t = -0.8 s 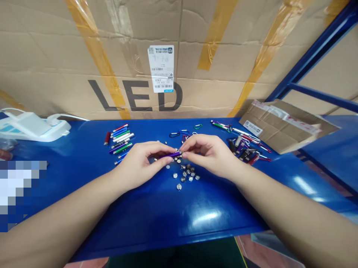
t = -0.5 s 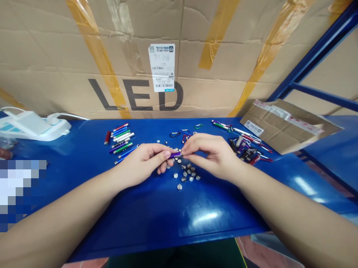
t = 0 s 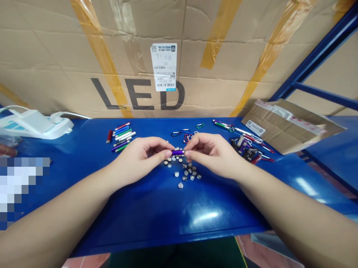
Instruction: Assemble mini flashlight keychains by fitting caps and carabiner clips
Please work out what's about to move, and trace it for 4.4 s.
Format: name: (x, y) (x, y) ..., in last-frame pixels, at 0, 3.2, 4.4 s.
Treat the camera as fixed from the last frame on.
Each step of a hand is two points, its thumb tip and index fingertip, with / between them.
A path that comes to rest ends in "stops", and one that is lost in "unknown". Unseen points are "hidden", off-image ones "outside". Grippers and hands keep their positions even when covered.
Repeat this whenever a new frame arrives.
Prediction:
purple mini flashlight: (176, 153) (130, 160) (130, 160)
left hand: (174, 152)/(176, 153) (126, 223)/(112, 221) (155, 136)/(157, 122)
right hand: (184, 153)/(188, 153) (180, 147)/(175, 148) (194, 126)/(193, 128)

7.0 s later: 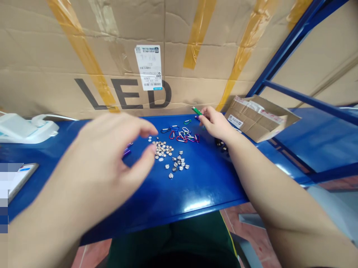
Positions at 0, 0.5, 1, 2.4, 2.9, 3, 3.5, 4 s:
green mini flashlight: (198, 112) (165, 137) (149, 148) (168, 151) stops
green carabiner clip: hidden (179, 136) (172, 142) (171, 139) (173, 138) (172, 138) (173, 137) (176, 132)
left hand: (150, 142)/(153, 134) (169, 125)/(169, 129) (163, 146)/(165, 144) unknown
right hand: (199, 118)/(198, 117) (173, 140)/(168, 134) (170, 148)/(167, 138) (169, 142)/(169, 137) (170, 141)/(170, 135) (171, 141)/(170, 136) (172, 141)/(170, 132) (174, 137)/(175, 129)

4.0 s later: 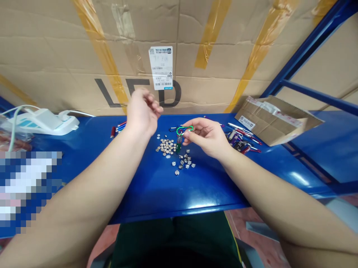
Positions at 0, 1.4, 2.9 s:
green mini flashlight: (178, 147) (162, 146) hidden
green carabiner clip: (185, 130) (194, 124) (199, 141)
left hand: (151, 92)/(146, 95) (165, 132)/(163, 129) (139, 153)/(137, 148)
right hand: (183, 134)/(184, 128) (193, 119)/(194, 120) (203, 129)/(203, 130)

